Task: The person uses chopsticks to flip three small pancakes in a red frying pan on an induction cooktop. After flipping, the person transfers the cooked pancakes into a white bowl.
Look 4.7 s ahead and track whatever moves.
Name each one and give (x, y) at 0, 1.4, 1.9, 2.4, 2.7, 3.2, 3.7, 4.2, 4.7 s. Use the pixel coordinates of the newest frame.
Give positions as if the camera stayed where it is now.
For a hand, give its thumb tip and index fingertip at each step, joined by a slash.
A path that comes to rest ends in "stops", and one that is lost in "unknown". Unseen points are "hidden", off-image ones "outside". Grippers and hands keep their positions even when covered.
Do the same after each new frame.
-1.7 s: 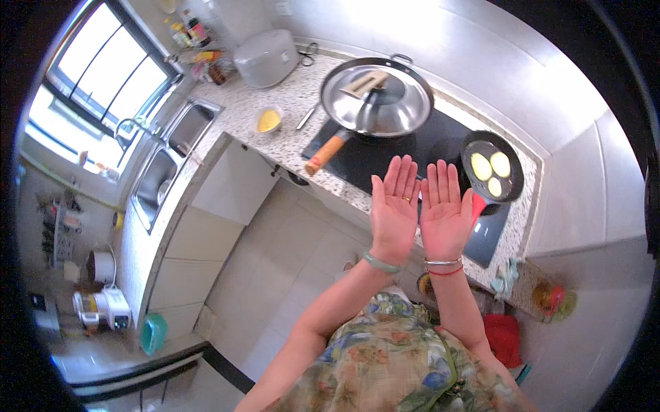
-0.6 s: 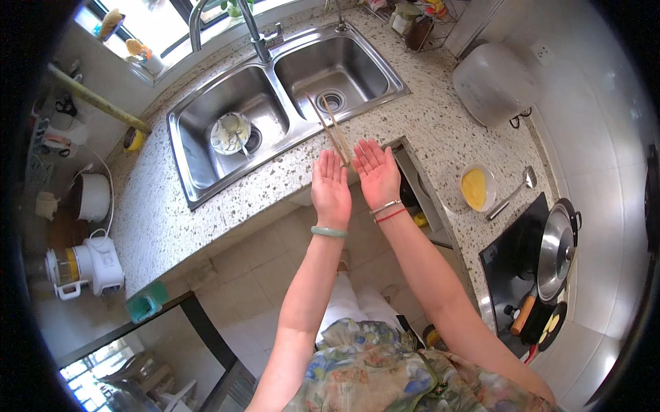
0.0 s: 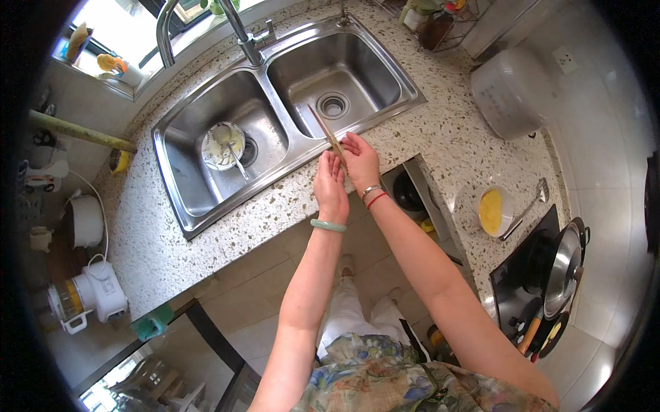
pair of wooden chopsticks: (329, 136) (547, 294) (547, 400) (534, 407) (542, 398) (549, 373) (553, 369) (555, 364) (556, 359)
left hand: (320, 155)/(329, 149) (538, 269)/(541, 252) (551, 375)/(553, 367) (535, 393)/(532, 389) (544, 363)/(538, 360) (541, 349)/(535, 343) (538, 345)/(534, 334) stops
right hand: (342, 148)/(345, 134) (538, 300)/(532, 276) (523, 387)/(535, 391) (512, 397)/(520, 401) (530, 390)/(531, 391) (542, 366)/(542, 367) (546, 362)/(548, 360) (549, 358)/(550, 356) (552, 357)/(552, 351)

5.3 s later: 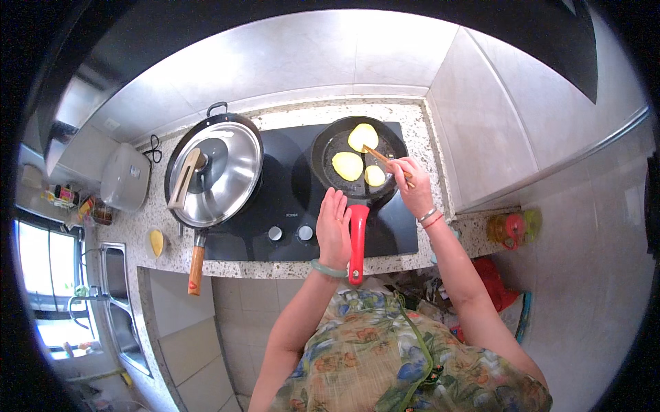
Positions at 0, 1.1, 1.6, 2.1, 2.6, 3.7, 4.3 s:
pair of wooden chopsticks: (389, 165) (405, 191) (384, 186) (362, 186) (360, 181) (399, 192) (390, 162)
teardrop-shaped yellow pancake: (348, 166) (348, 166) (348, 166) (336, 162) (333, 159) (345, 169) (345, 169)
left hand: (326, 197)/(332, 188) (318, 204)/(324, 195) (312, 207)/(318, 197) (305, 209)/(311, 199) (301, 212)/(309, 201) (324, 170)/(322, 162) (337, 206)/(344, 213)
right hand: (396, 165)/(392, 162) (417, 192)/(411, 192) (394, 185)/(389, 183) (363, 194)/(364, 189) (368, 190)/(366, 186) (414, 188)/(406, 187) (397, 162)/(393, 163)

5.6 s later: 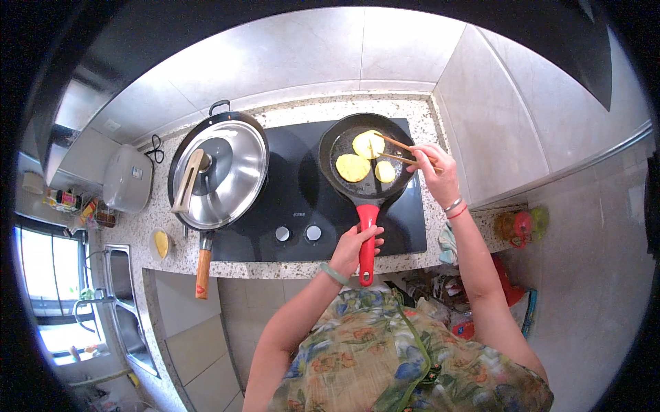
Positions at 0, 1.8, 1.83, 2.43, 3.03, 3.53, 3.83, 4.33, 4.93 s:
pair of wooden chopsticks: (408, 154) (419, 142) (419, 143) (413, 124) (407, 166) (411, 171) (417, 193) (403, 201) (415, 196)
round yellow pancake: (368, 144) (367, 138) (367, 138) (365, 124) (368, 142) stops
right hand: (418, 153)/(412, 151) (447, 138)/(438, 143) (446, 137)/(437, 143) (437, 115)/(428, 122) (415, 170)/(415, 169) (424, 171)/(419, 169) (432, 194)/(425, 191) (403, 208)/(402, 202) (435, 199)/(425, 199)

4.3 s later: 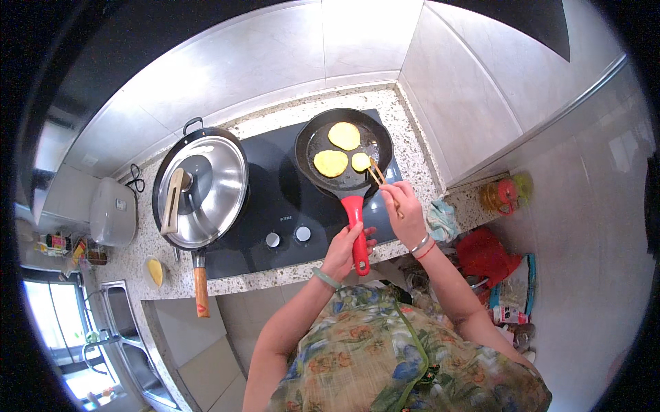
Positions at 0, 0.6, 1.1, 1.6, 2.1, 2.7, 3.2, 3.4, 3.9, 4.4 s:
pair of wooden chopsticks: (385, 186) (396, 180) (412, 163) (403, 168) (407, 159) (410, 159) (407, 160) (407, 160) (415, 164) (401, 171)
left hand: (358, 222)/(362, 223) (360, 222)/(363, 224) (358, 223)/(363, 226) (358, 225)/(363, 228) (357, 227)/(362, 229) (356, 227)/(362, 229) (355, 227)/(361, 228) (351, 225)/(358, 227) (314, 194)/(329, 184) (306, 157)/(325, 145)
right hand: (386, 193)/(384, 188) (416, 180)/(406, 181) (434, 153)/(420, 158) (415, 166)/(410, 168) (417, 155)/(413, 155) (423, 156)/(418, 157) (416, 157)/(414, 157) (416, 157)/(413, 157) (443, 164)/(432, 166) (441, 183)/(426, 183)

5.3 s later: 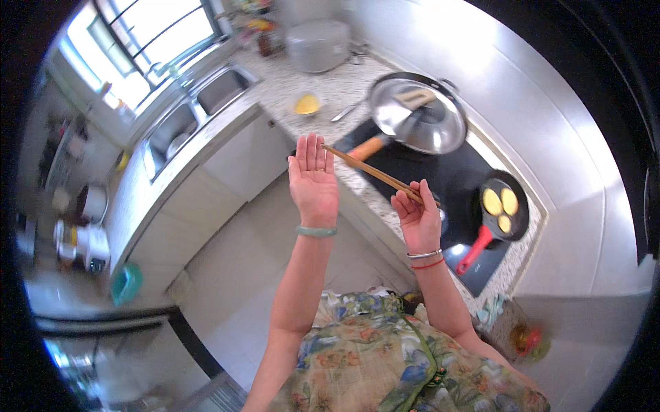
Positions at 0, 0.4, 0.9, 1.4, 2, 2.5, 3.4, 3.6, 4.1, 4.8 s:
pair of wooden chopsticks: (379, 175) (193, 220) (131, 273) (118, 269) (126, 269) (123, 273) (122, 256) (121, 238) (192, 225) (448, 306)
left hand: (289, 158)/(303, 137) (144, 245)/(145, 225) (116, 310)/(114, 297) (116, 306)/(117, 297) (125, 301)/(129, 292) (123, 298)/(129, 290) (112, 284)/(115, 272) (110, 266)/(115, 252) (167, 235)/(180, 224) (383, 261)/(412, 269)
right hand: (428, 184)/(414, 185) (223, 201)/(216, 210) (134, 249)/(135, 257) (118, 251)/(120, 257) (124, 260)/(127, 263) (121, 270)/(124, 271) (129, 253)/(126, 255) (132, 245)/(127, 243) (214, 270)/(205, 254) (427, 347)/(433, 334)

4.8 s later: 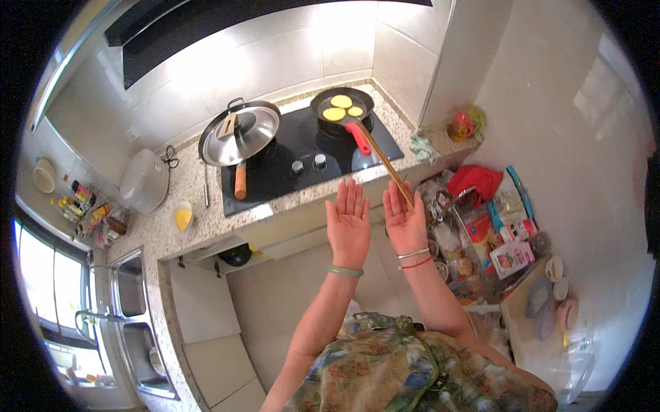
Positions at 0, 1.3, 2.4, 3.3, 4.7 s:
pair of wooden chopsticks: (386, 164) (354, 114) (363, 104) (363, 100) (357, 102)
left hand: (326, 200)/(344, 181) (320, 134)/(328, 129) (324, 132)/(332, 129) stops
right hand: (418, 192)/(405, 183) (361, 109)/(357, 112) (369, 102)/(367, 102) (367, 99)/(365, 100) (363, 100)/(359, 101)

